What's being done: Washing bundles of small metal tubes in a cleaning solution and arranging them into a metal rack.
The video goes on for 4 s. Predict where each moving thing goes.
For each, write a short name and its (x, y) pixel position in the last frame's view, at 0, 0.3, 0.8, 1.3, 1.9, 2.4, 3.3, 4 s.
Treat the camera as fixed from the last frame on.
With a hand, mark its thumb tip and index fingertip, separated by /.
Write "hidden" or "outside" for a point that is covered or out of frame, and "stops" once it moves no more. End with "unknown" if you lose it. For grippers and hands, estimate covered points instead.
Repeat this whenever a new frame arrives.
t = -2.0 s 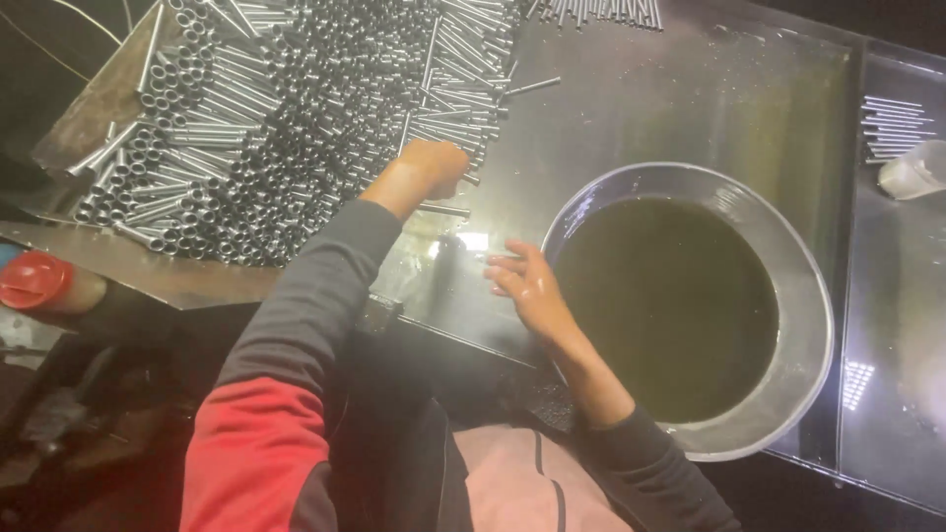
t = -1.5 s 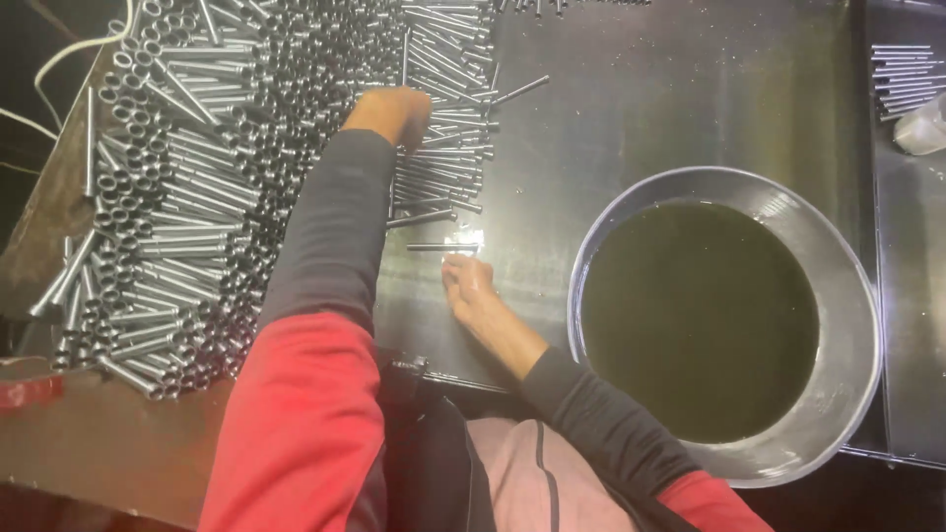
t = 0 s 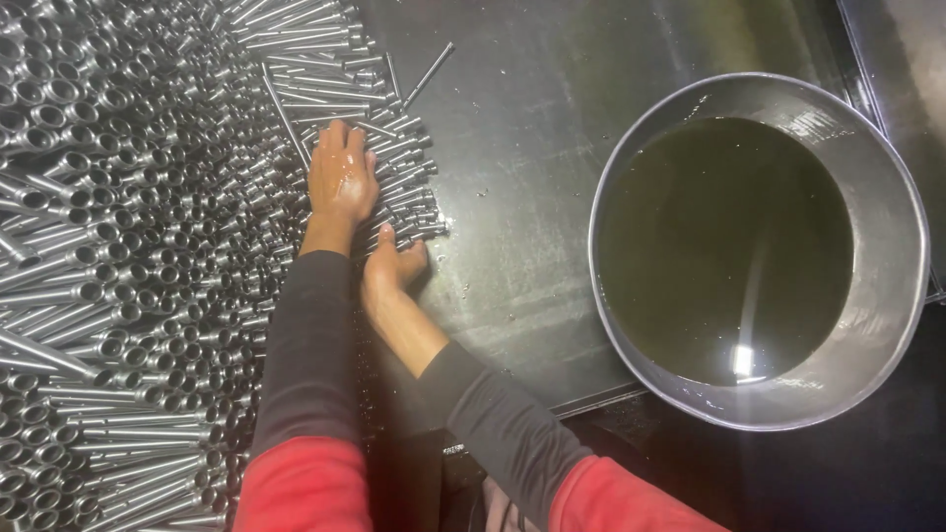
bundle of metal tubes: (399, 207) (410, 215) (410, 202) (415, 201) (468, 247) (474, 324) (456, 265) (457, 282)
left hand: (373, 157)/(363, 142) (388, 185)/(380, 170) (391, 169)/(376, 160) (389, 171)/(389, 178) (414, 239)/(436, 238) (416, 336)/(458, 308) (489, 304)/(440, 253) (484, 285)/(432, 267)
right hand: (382, 222)/(413, 237) (388, 227)/(429, 244) (362, 221)/(414, 217) (368, 239)/(419, 216) (449, 290)/(470, 243) (467, 344)/(478, 294) (441, 273)/(459, 240) (487, 309)/(463, 253)

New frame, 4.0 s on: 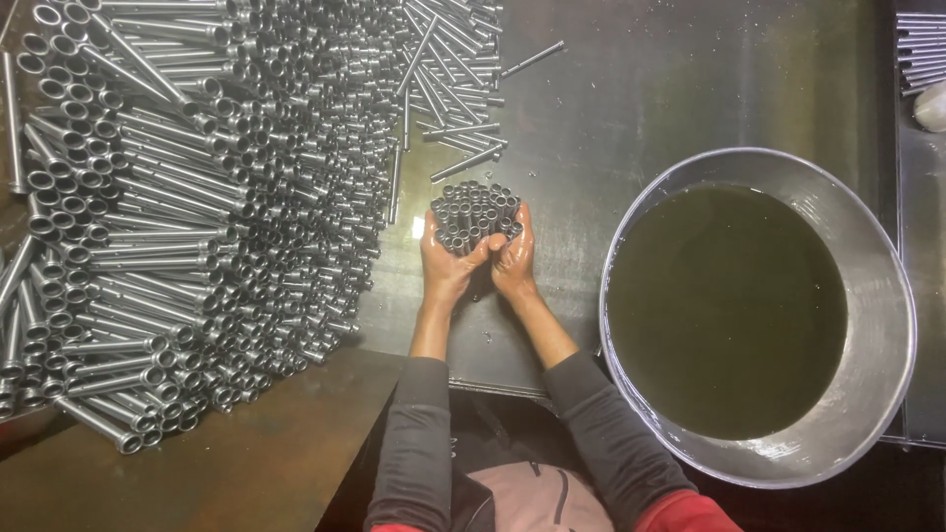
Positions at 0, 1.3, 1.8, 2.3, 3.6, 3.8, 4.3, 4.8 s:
bundle of metal tubes: (476, 216) (519, 317) (593, 274) (732, 314) hidden hidden hidden hidden
left hand: (496, 235)/(457, 203) (525, 335)/(506, 295) (592, 308)/(563, 263) (749, 318)/(718, 296) (730, 311)/(692, 290) (719, 310)/(690, 293) (710, 312)/(705, 308) (788, 327)/(793, 319)
right hand: (493, 243)/(490, 200) (518, 346)/(535, 295) (601, 286)/(609, 273) (777, 301)/(748, 318) (747, 302)/(760, 303) (752, 310)/(766, 304) (768, 337)/(795, 270) (765, 304)/(761, 281)

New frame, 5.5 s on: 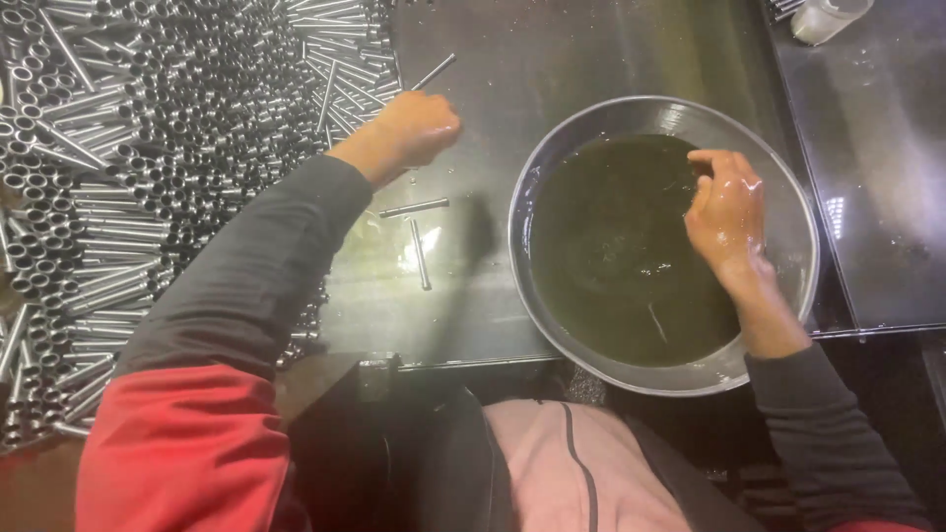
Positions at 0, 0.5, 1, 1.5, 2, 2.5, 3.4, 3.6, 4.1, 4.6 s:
bundle of metal tubes: hidden hidden hidden hidden hidden hidden (400, 202) (403, 192) (407, 175) (377, 164)
single metal tube: (420, 254) (412, 231) (427, 252) (415, 223) hidden hidden hidden hidden hidden hidden
left hand: (425, 135)/(431, 147) (380, 196)/(364, 138) (341, 171)/(343, 167) (326, 132)/(327, 127) (316, 126)/(329, 120) (354, 111)/(356, 99) (342, 138)/(329, 139) (354, 147)/(335, 152) (342, 137)/(337, 125) (345, 123)/(347, 103)
right hand: (709, 184)/(688, 161) (394, 261)/(413, 240) (434, 260)/(440, 255) (398, 212)/(402, 229) (329, 224)/(341, 224) (340, 209)/(365, 226) (384, 188)/(398, 205) (387, 185)/(393, 199) (387, 177)/(399, 196) (362, 165)/(383, 180)

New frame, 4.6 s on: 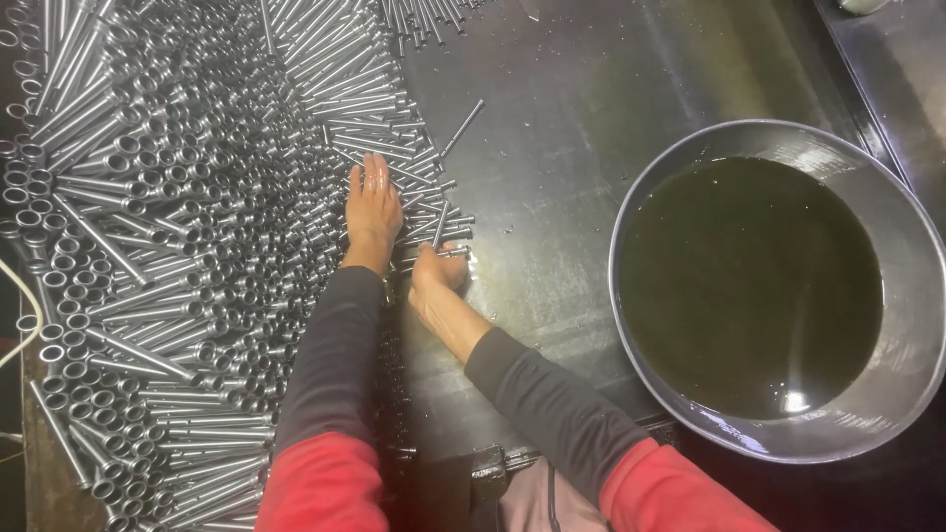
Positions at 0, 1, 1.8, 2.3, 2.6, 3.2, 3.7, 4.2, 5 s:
bundle of metal tubes: (436, 236) (433, 219) (440, 226) (494, 235) (531, 324) (498, 328) (669, 294) (696, 285) hidden
left hand: (392, 198)/(386, 175) (429, 220)/(406, 179) (446, 218)/(419, 222) (477, 233)/(480, 232) (538, 344)/(525, 318) (493, 337)/(493, 326) (697, 264)/(678, 283) (706, 250)/(656, 276) (750, 279)/(749, 273)
right hand: (426, 246)/(447, 253) (419, 240)/(437, 244) (426, 244)/(461, 248) (491, 262)/(499, 254) (526, 336)/(531, 305) (498, 341)/(506, 303) (628, 283)/(634, 270) (681, 271)/(682, 265) (780, 293)/(738, 250)

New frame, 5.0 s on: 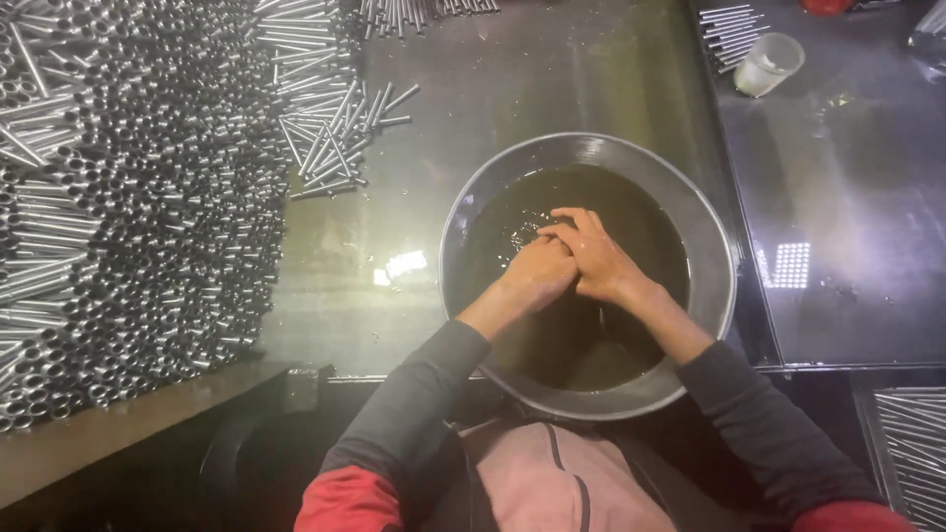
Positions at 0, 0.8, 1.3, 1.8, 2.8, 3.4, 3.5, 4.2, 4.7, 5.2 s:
bundle of metal tubes: hidden hidden hidden hidden (305, 101) (316, 62) (317, 64) (315, 51) (327, 69) (328, 69)
left hand: (564, 269)/(569, 267) (508, 275)/(510, 269) (557, 269)/(561, 271) (538, 234)/(559, 242) (266, 72)/(262, 33) outside outside outside (333, 12)/outside (338, 25)/outside
right hand: (577, 280)/(549, 236) (569, 276)/(569, 259) (583, 281)/(574, 224) (619, 236)/(607, 224) (315, 110)/(345, 124) (289, 60)/(340, 121) (291, 61)/(342, 122) (281, 26)/(325, 89) (293, 61)/(348, 115) (285, 53)/(331, 86)

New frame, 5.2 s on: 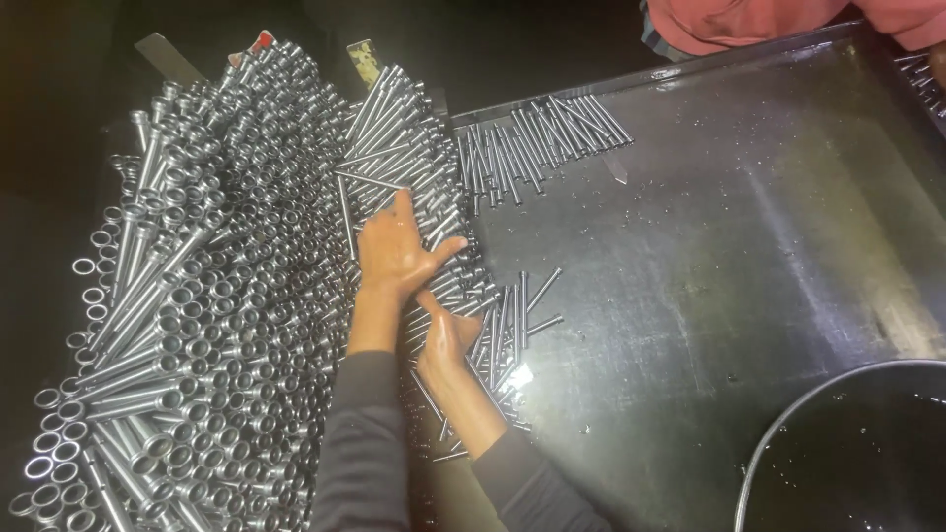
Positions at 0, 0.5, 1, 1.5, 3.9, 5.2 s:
bundle of metal tubes: (455, 281) (465, 294) (478, 304) (562, 412) outside outside
left hand: (475, 243)/(415, 208) (492, 296)/(439, 243) (523, 313)/(462, 270) (572, 470)/(522, 432) outside outside
right hand: (409, 288)/(459, 297) (441, 322)/(474, 313) (449, 328)/(465, 314) (544, 469)/(562, 442) outside outside

